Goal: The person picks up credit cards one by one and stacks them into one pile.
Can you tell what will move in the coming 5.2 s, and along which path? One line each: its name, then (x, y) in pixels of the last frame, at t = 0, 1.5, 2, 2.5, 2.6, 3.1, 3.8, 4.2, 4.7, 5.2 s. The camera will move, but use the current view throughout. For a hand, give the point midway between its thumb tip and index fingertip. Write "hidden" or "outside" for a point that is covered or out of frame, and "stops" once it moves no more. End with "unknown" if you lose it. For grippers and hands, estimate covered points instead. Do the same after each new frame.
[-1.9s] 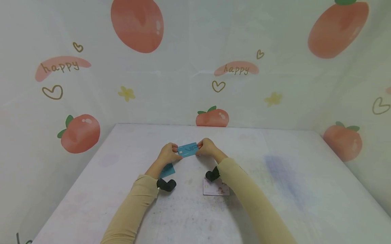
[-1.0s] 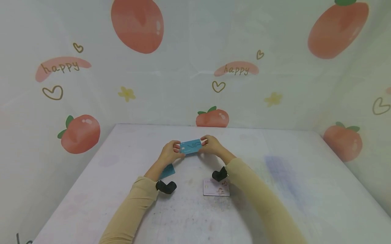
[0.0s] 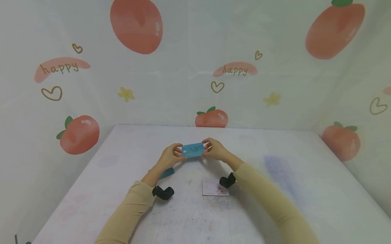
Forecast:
blue VIP credit card: (193, 150) (197, 154) (199, 155) (201, 157) (201, 157) (204, 158) (206, 162) (207, 163) (208, 164) (210, 166)
left hand: (182, 152) (186, 156) (187, 158) (189, 159) (189, 159) (191, 161) (194, 164) (195, 165) (196, 166) (198, 168)
right hand: (200, 150) (205, 155) (208, 156) (209, 158) (210, 158) (212, 160) (215, 163) (216, 164) (217, 166) (219, 168)

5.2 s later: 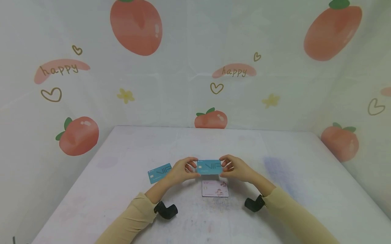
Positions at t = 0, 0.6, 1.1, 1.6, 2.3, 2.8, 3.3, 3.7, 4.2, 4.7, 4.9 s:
blue VIP credit card: (210, 167) (211, 169) (212, 171) (213, 173) (213, 175) (214, 177) (214, 178) (215, 180) (215, 183) stops
left hand: (198, 169) (199, 171) (200, 172) (201, 175) (201, 177) (202, 179) (202, 181) (203, 183) (203, 185) stops
right hand: (218, 169) (220, 172) (221, 173) (221, 175) (222, 178) (223, 179) (223, 181) (224, 183) (224, 186) stops

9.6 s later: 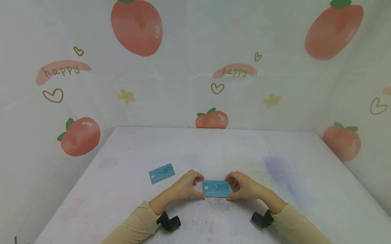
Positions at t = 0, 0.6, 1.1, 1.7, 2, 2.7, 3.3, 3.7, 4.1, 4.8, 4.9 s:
left hand: (203, 190) (201, 186) (196, 180) (184, 173) (176, 171) (154, 172) (148, 178) stops
right hand: (225, 191) (223, 185) (215, 178) (199, 173) (190, 171) (173, 172) (168, 171) stops

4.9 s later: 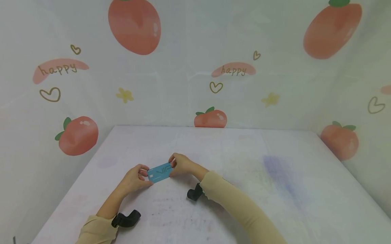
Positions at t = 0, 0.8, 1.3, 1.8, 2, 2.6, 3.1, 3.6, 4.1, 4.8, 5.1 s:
blue VIP credit card: (160, 173) (161, 167) (164, 165) (168, 165) (170, 166) (175, 167) (179, 168) (184, 169) (188, 170) (192, 172) (194, 172)
left hand: (147, 178) (149, 171) (151, 169) (156, 168) (157, 169) (161, 169) (165, 170) (170, 171) (175, 172) (180, 173) (182, 173)
right hand: (167, 170) (168, 167) (171, 165) (176, 165) (178, 166) (182, 167) (186, 169) (191, 169) (196, 171) (200, 172) (202, 172)

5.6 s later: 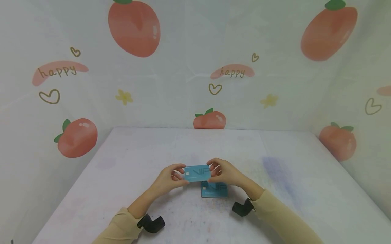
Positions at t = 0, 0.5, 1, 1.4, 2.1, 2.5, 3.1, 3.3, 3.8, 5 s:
blue VIP credit card: (197, 174) (201, 174) (204, 175) (205, 176) (209, 178) (211, 180) (213, 182) (213, 183) (214, 185) (214, 187)
left hand: (185, 175) (189, 176) (192, 178) (193, 178) (198, 181) (200, 183) (200, 185) (201, 185) (202, 187) (203, 189)
right hand: (206, 174) (209, 175) (212, 176) (214, 177) (218, 180) (220, 182) (221, 184) (221, 185) (222, 186) (222, 189)

